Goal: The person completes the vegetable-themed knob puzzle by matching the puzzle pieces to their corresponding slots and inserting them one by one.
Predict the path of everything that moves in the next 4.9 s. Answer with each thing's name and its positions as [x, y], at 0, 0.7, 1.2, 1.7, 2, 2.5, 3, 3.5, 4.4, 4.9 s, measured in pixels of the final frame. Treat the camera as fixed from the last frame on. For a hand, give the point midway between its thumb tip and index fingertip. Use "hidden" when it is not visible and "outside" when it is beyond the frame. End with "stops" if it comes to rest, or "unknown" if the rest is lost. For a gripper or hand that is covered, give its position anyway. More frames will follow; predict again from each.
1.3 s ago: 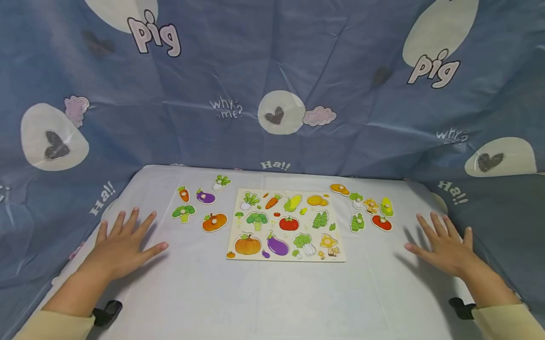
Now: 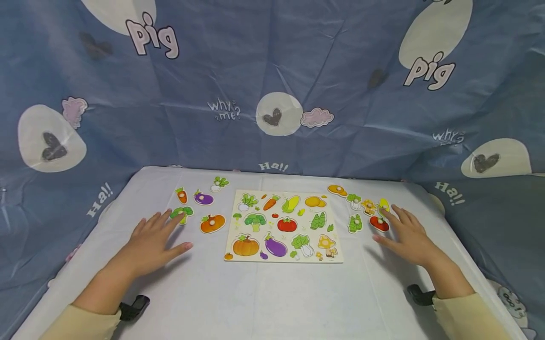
green vegetable puzzle piece: [355, 224] [355, 224] [355, 224] [355, 224] [355, 224] [354, 225] [353, 225] [350, 226] [327, 223] [319, 222]
left hand: [183, 229] [204, 230] [216, 233] [225, 243] stops
right hand: [371, 224] [360, 219] [355, 216] [350, 220] [348, 223] [347, 224] [349, 224] [347, 223] [323, 221] [314, 219]

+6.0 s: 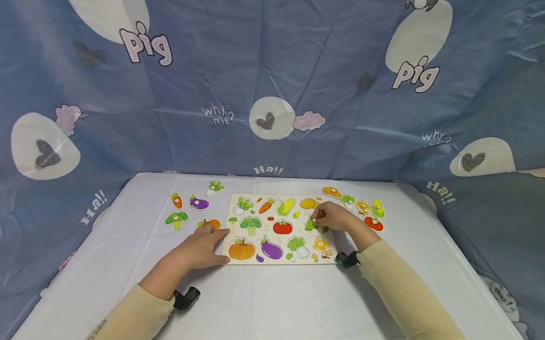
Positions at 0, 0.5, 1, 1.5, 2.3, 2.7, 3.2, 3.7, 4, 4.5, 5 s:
red tomato puzzle piece: [374, 224] [374, 224] [374, 224] [374, 224] [374, 224] [374, 224] [373, 224] [373, 224] [372, 224] [368, 224] [357, 222]
right hand: [308, 222] [307, 222] [314, 219] [332, 216] [363, 216] [368, 218] [366, 222] [367, 224] [366, 224] [361, 223] [349, 221]

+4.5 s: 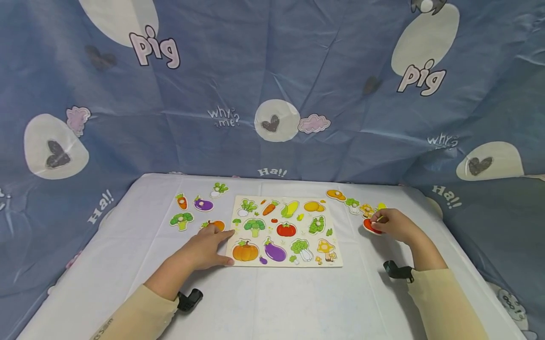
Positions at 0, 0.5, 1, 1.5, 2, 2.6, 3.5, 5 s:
red tomato puzzle piece: [372, 227] [362, 225] [345, 224] [326, 224] [308, 225] [292, 227] [285, 231] [285, 230]
right hand: [365, 226] [354, 224] [338, 223] [320, 223] [301, 224] [288, 225] [278, 230] [286, 223]

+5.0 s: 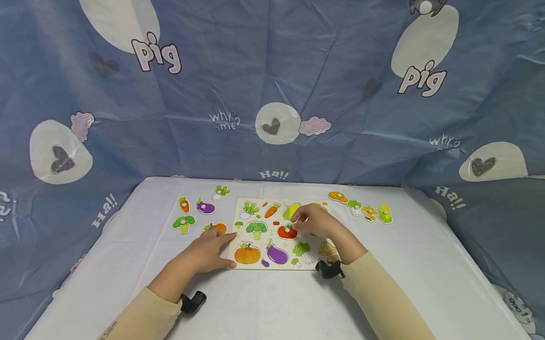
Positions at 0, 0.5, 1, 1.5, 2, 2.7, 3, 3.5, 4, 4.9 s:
yellow corn puzzle piece: [385, 213] [385, 213] [385, 213] [385, 213] [385, 213] [385, 213] [385, 216] [385, 216] [386, 219] [370, 215]
right hand: [288, 225] [300, 219] [326, 210] [360, 200] [375, 201] [378, 208] [378, 212] [378, 214] [382, 214] [370, 210]

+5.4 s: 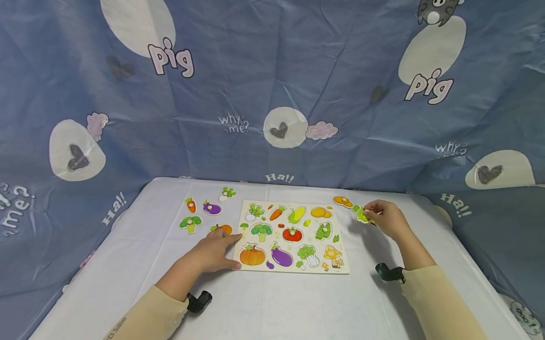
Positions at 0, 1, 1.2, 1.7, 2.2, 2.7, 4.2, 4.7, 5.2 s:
yellow corn puzzle piece: [362, 215] [324, 214] [317, 214] [302, 213] [295, 216] stops
right hand: [358, 211] [320, 210] [313, 210] [299, 210] [290, 212] [289, 213] [294, 211] [304, 207] [318, 206]

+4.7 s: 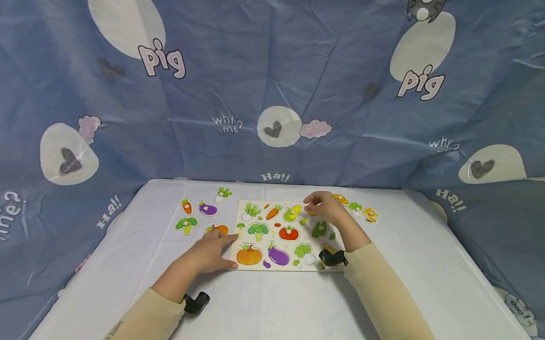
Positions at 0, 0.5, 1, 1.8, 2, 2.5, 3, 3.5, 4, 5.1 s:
orange mushroom puzzle piece: [370, 215] [370, 215] [370, 215] [370, 215] [370, 215] [370, 215] [370, 216] [369, 217] [370, 220] [357, 234]
right hand: [300, 206] [313, 204] [333, 203] [361, 205] [363, 207] [365, 211] [362, 214] [363, 216] [364, 217] [350, 231]

